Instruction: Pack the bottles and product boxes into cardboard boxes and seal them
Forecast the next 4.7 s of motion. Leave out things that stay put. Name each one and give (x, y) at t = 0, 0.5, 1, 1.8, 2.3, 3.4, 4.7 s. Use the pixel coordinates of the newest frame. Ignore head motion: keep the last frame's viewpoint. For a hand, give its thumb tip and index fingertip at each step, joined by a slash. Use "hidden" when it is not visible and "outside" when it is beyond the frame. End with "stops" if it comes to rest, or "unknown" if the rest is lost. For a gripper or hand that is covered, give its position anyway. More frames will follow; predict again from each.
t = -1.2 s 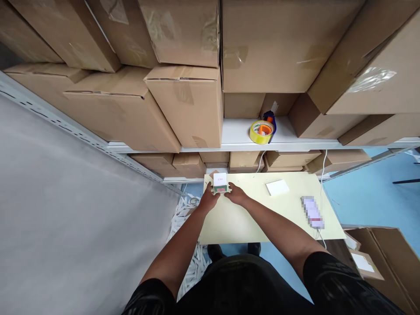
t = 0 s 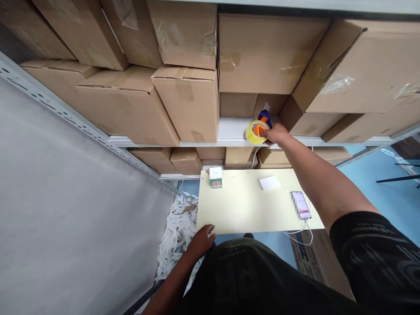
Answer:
blue and orange tape dispenser: (259, 129) (277, 212) (284, 217) hidden hidden hidden hidden
left hand: (214, 235)/(215, 228) (216, 241)/(218, 235) (249, 293)/(243, 278) outside unknown
right hand: (260, 134)/(265, 133) (284, 213)/(284, 212) (278, 209)/(278, 206) outside unknown

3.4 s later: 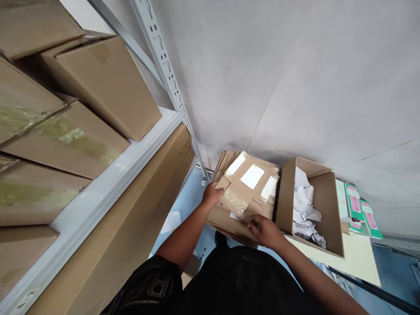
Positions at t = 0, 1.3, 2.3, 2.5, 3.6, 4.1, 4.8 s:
small cardboard box with white labels: (247, 184) (237, 198) (379, 261) outside outside outside outside
left hand: (224, 189)/(221, 187) (217, 181)/(211, 178) (321, 291)/(308, 258) outside/(382, 303) outside outside outside
right hand: (250, 227)/(247, 221) (258, 228)/(256, 214) outside/(410, 303) outside outside unknown

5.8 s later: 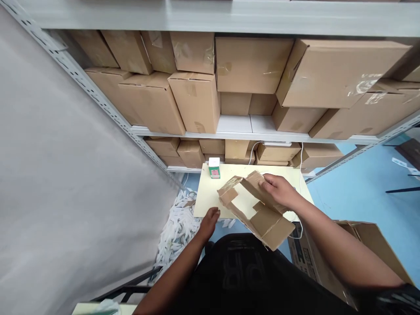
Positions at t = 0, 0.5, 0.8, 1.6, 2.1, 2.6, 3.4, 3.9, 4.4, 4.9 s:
blue and orange tape dispenser: (268, 200) (268, 200) (268, 200) (268, 200) (268, 200) (268, 200) (268, 200) (268, 200) (266, 203) (247, 176)
small cardboard box with white labels: (256, 208) (250, 203) (248, 194) (244, 195) (242, 197) (242, 195) (238, 194) (236, 187) (239, 187) (235, 189)
left hand: (219, 211)/(219, 209) (229, 204)/(230, 192) (224, 199)/(225, 194) (229, 196)/(231, 192) (228, 192)/(226, 183) (231, 192)/(230, 183) (225, 194)/(226, 184) (225, 181)/(227, 172) (228, 184)/(232, 178) (230, 179)/(232, 182)
right hand: (261, 181)/(265, 188) (241, 183)/(240, 185) (268, 188)/(268, 182) (259, 206)/(257, 203) (257, 196)/(258, 201) (254, 196)/(256, 198) (254, 192)/(254, 194) (251, 181)/(252, 184) (268, 202)/(270, 200) (254, 181)/(251, 168)

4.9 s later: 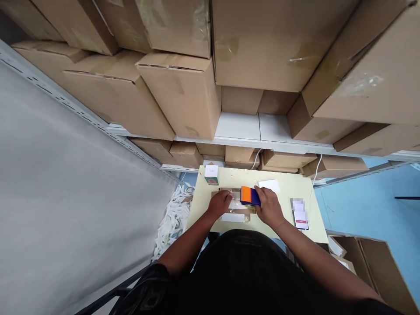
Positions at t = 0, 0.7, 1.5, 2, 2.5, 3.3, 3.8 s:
blue and orange tape dispenser: (250, 196) (231, 196) (230, 199) (232, 195) (249, 201) (288, 206) (278, 227)
small cardboard box with white labels: (235, 207) (228, 212) (231, 212) (237, 211) (239, 209) (242, 205) (241, 205)
left hand: (230, 195)/(232, 197) (224, 193)/(225, 195) (219, 198)/(216, 189) (233, 212)/(229, 193) stops
right hand: (258, 203)/(255, 187) (242, 201)/(236, 187) (242, 204)/(235, 190) (242, 199)/(236, 187) (259, 207)/(249, 191) (291, 213)/(285, 198) (274, 225)/(274, 219)

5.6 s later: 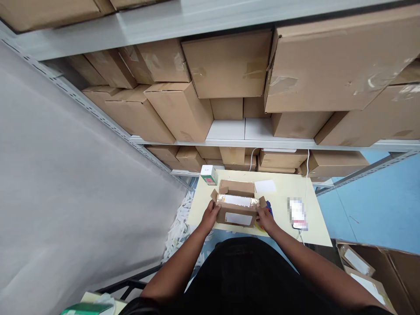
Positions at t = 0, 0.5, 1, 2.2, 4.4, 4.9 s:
small cardboard box with white labels: (237, 205) (232, 206) (234, 210) (231, 229) hidden outside
left hand: (220, 204)/(220, 199) (214, 213)/(215, 206) (216, 219)/(213, 204) (209, 236)/(204, 226) outside outside

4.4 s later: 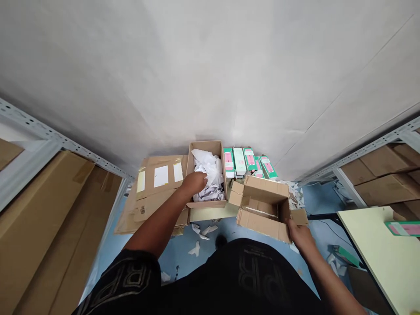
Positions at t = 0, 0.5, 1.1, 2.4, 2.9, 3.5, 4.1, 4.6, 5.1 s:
green and white product box: (404, 228) (404, 228) (404, 228) hidden outside outside outside (413, 256) (371, 234)
small cardboard box with white labels: hidden (263, 208) (342, 232) (418, 250) (418, 250) (418, 250) (413, 255) (408, 260) (370, 240)
crumpled white packing paper: hidden (261, 210) (307, 218) (377, 234) (377, 234) hidden hidden hidden hidden
left hand: (207, 182)/(207, 181) (265, 213)/(272, 195) (332, 222)/(325, 207) outside outside outside/(416, 227) (394, 234)/(396, 220) (393, 245)/(382, 238) (360, 237)/(344, 235)

